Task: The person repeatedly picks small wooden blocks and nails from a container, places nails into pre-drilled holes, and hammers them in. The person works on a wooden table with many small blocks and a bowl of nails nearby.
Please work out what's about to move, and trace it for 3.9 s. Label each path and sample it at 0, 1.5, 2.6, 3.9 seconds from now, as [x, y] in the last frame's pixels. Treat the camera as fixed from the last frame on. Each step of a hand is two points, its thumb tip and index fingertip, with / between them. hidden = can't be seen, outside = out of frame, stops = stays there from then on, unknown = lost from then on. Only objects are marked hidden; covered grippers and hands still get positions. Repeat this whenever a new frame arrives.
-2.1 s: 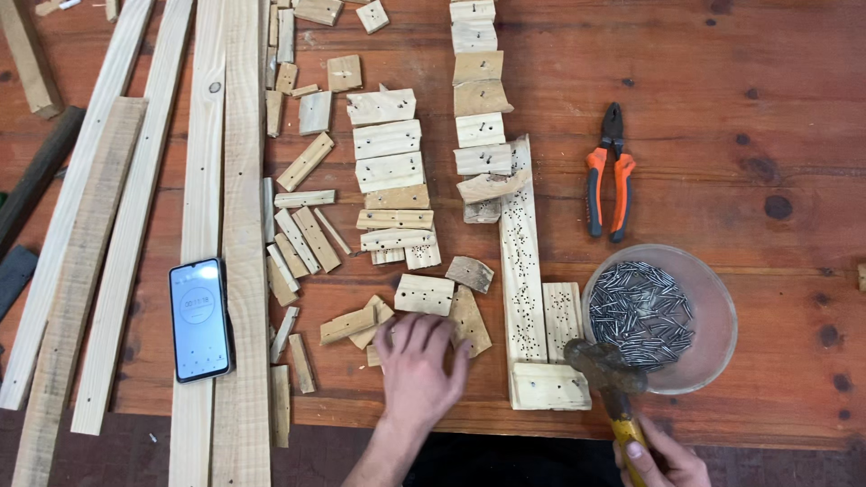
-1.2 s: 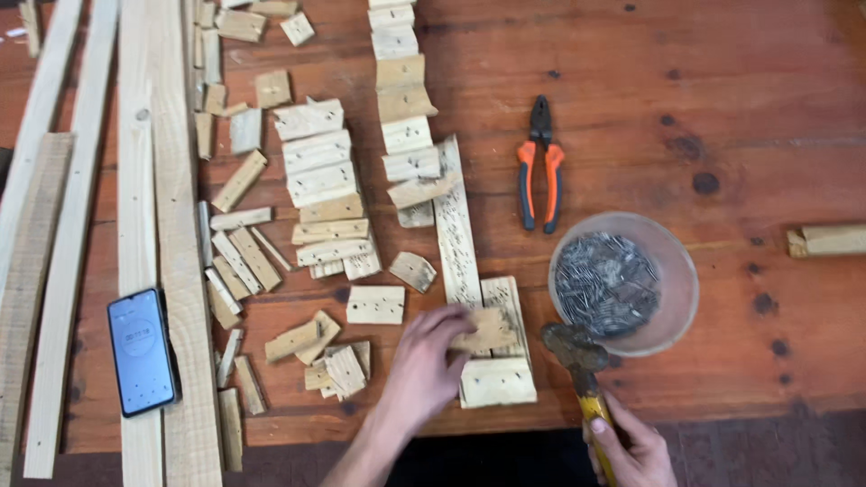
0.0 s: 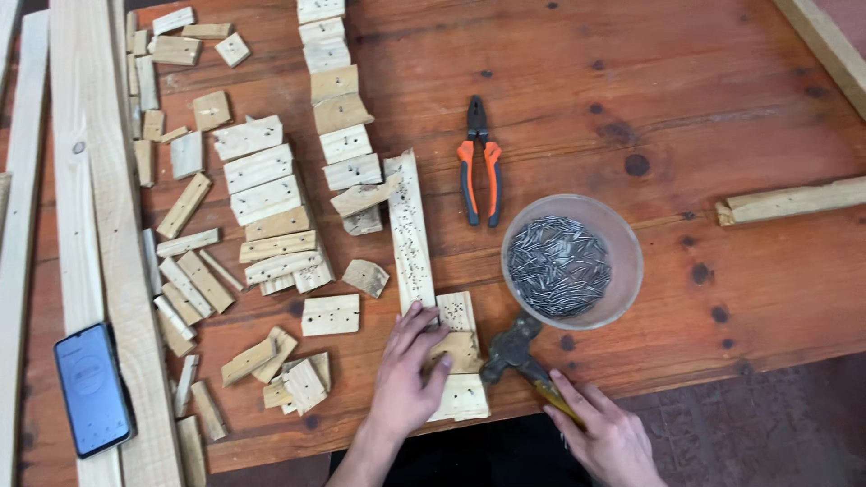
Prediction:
small steel nail: hidden hidden [521, 322] [416, 354]
left hand: [449, 357]/[451, 330] [434, 347]/[446, 326] [523, 328]/[524, 314] [419, 360]/[419, 357]
right hand: [551, 414]/[557, 372] [535, 282]/[534, 270] [533, 326]/[531, 312] [545, 396]/[556, 359]

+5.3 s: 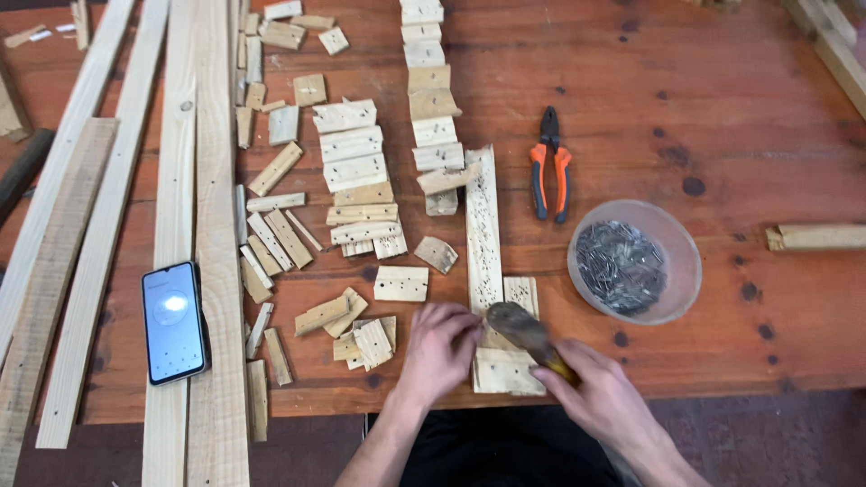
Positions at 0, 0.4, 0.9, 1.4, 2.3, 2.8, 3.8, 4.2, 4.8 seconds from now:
hammer with yellow handle: [544, 352] [544, 334] [582, 346] [606, 355] [622, 346] stops
tan wooden block: [501, 335] [503, 326] [510, 323] [514, 320] [512, 319] [515, 317] [512, 318] [508, 319] [520, 332]
left hand: [479, 333]/[482, 323] [488, 347]/[477, 304] [488, 346]/[484, 308] [485, 336]/[493, 317] [481, 333]/[491, 314] [485, 332]/[493, 312] [490, 338]/[490, 311] [485, 341]/[491, 314] [525, 330]/[528, 330]
right hand: [537, 373]/[544, 350] [540, 355]/[547, 342] [573, 369]/[583, 364] [601, 376]/[607, 340] [614, 302]/[606, 290] [581, 278]/[581, 273] [541, 327]/[541, 324] [532, 328]/[530, 321] [543, 355]/[530, 325]

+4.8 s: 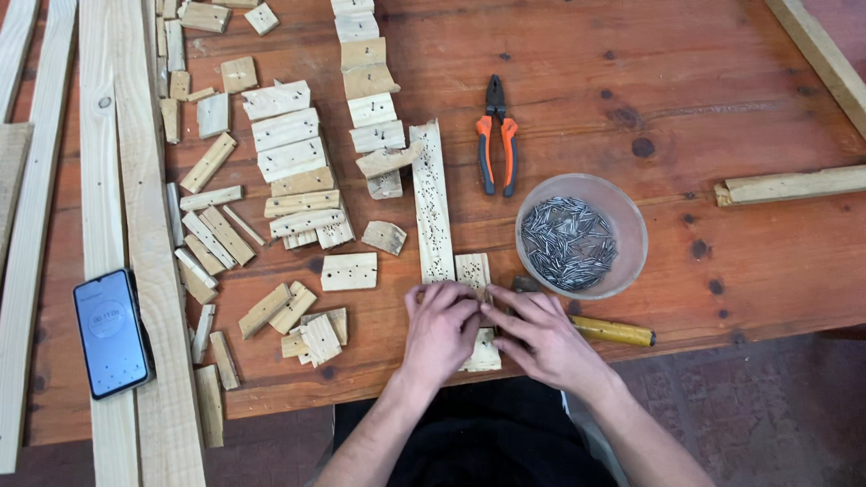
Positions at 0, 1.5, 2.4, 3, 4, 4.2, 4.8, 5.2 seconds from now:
hammer with yellow handle: [575, 323] [539, 336] [555, 339] [565, 340] [573, 323] stops
tan wooden block: [474, 317] [472, 314] [471, 312] [473, 312] [472, 338] stops
pale wooden block with holes: [349, 272] [349, 272] [349, 272] [349, 272] [349, 272] [349, 272] [410, 283] [469, 294]
left hand: [479, 315]/[482, 314] [479, 319]/[479, 317] [464, 329]/[473, 292] [463, 326]/[485, 298] [431, 339]/[433, 316] [353, 303]/[338, 270] [409, 305]/[400, 281] [462, 299]/[465, 287]
right hand: [495, 338]/[480, 309] [533, 349]/[535, 327] [552, 354]/[548, 328] [555, 353]/[556, 331] [554, 336]/[550, 307] [556, 327]/[556, 301] [553, 315]/[551, 294] [569, 307]/[565, 290]

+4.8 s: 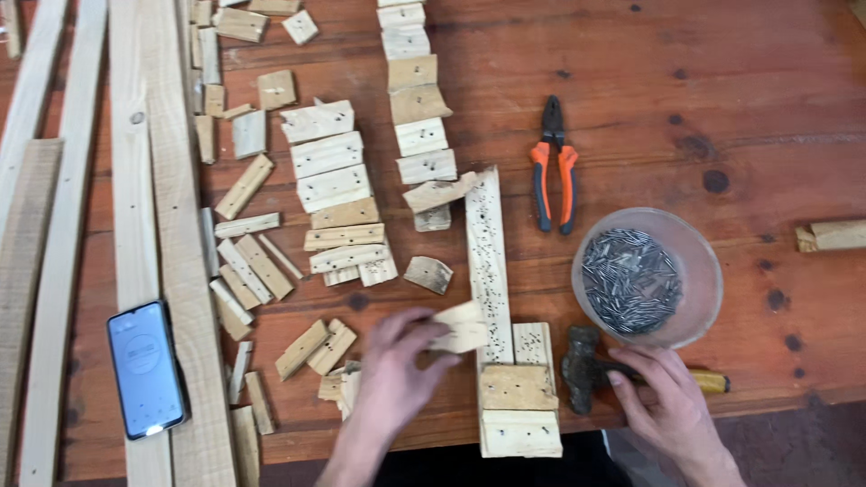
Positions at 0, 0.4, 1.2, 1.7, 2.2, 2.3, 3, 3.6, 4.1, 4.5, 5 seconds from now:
hammer with yellow handle: [633, 375] [633, 375] [633, 375] [633, 375] [633, 375] [633, 375] [633, 375] [625, 375] [625, 381] [611, 380] [618, 377]
pale wooden block with holes: [456, 329] [521, 344] [533, 339] [535, 337] [545, 333] [545, 333] [528, 346] stops
small steel nail: hidden hidden hidden hidden [578, 361] [576, 372] [540, 350] [545, 354] [543, 353] [544, 350] hidden
left hand: [457, 357]/[448, 331] [514, 353]/[517, 338] [527, 335]/[534, 333] [529, 334]/[535, 332] [588, 377]/[581, 365] [586, 379]/[581, 372] [540, 357]/[541, 353] [544, 359]/[543, 357] [540, 360]/[541, 360] [541, 363]/[546, 357] [529, 376]/[533, 332]
right hand: [615, 376]/[612, 352] [634, 371]/[630, 350] [614, 291]/[606, 276] [617, 296]/[626, 299] [589, 367]/[587, 366] [580, 378]/[578, 373] [622, 393]/[619, 366] [644, 399]/[648, 370] [608, 396]/[615, 366] [616, 400]/[613, 375] [623, 397]/[626, 368]

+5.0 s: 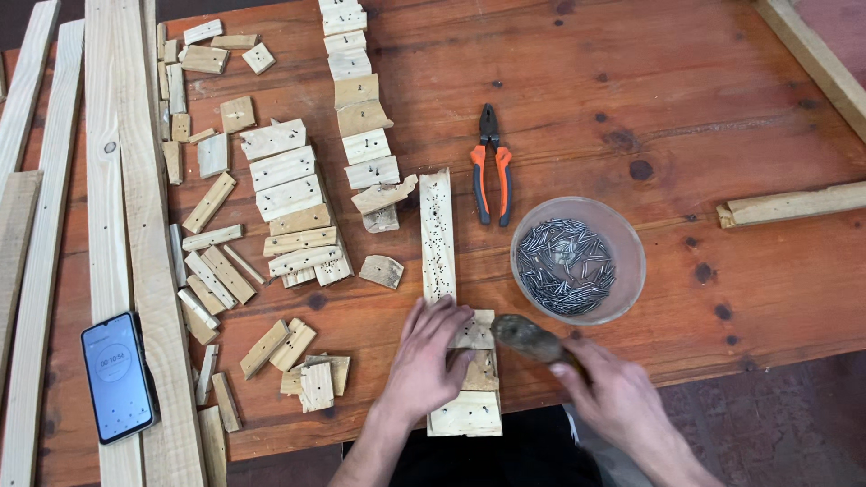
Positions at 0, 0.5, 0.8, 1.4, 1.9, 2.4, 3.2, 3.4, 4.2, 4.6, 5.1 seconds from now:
hammer with yellow handle: [560, 354] [555, 360] [561, 345] [557, 341] [553, 339] [539, 320] [552, 331] [576, 355] stops
left hand: [471, 355]/[472, 314] [466, 352]/[464, 309] [465, 342]/[476, 324] [457, 356]/[485, 334] [456, 359]/[485, 335] [463, 345]/[455, 295] [464, 343]/[457, 298] [460, 351]/[485, 316] [468, 341]/[478, 312] stops
right hand: [560, 370]/[564, 344] [553, 378]/[560, 348] [560, 361]/[557, 332] [552, 350]/[547, 326] [550, 348]/[545, 325] [542, 325]/[539, 339] [552, 340]/[543, 327] [577, 366]/[573, 341] [561, 364]/[561, 343] [569, 282]/[567, 277] [561, 281]/[568, 281]

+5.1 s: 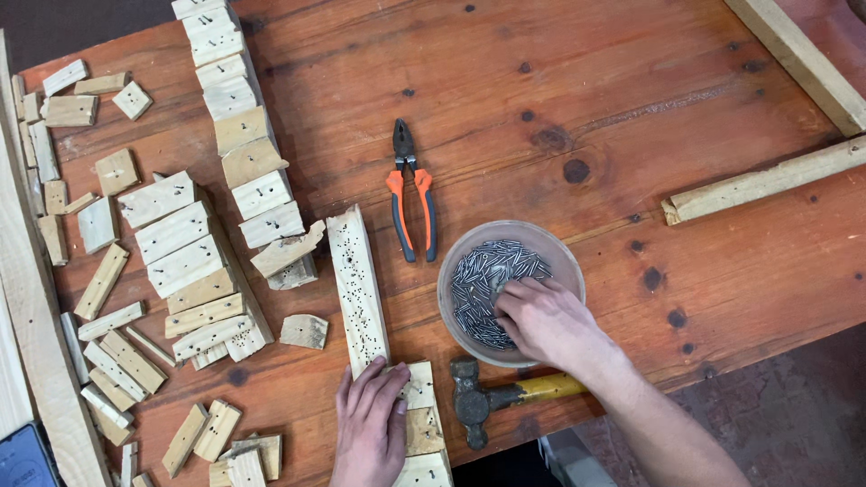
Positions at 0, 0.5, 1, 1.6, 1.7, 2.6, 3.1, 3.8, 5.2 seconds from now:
hammer with yellow handle: [520, 392] [520, 392] [520, 392] [520, 392] [520, 392] [520, 392] [520, 392] [523, 394] [443, 409]
small steel nail: hidden hidden hidden [489, 348] [493, 353] [464, 410] [367, 399] [380, 393] hidden
left hand: [400, 403]/[406, 374] [402, 403]/[408, 373] [404, 405]/[408, 372] [486, 352]/[486, 342] [488, 356]/[491, 355] [461, 414]/[460, 407] [359, 413]/[369, 398] [377, 405]/[381, 392] [377, 418]/[367, 382]
right hand: [498, 318]/[507, 316] [497, 321]/[503, 313] [499, 314]/[501, 311] [497, 353]/[491, 345] [502, 362]/[495, 353] [470, 420]/[469, 411] [516, 422]/[513, 394] [509, 411]/[510, 380] [433, 434]/[445, 396]

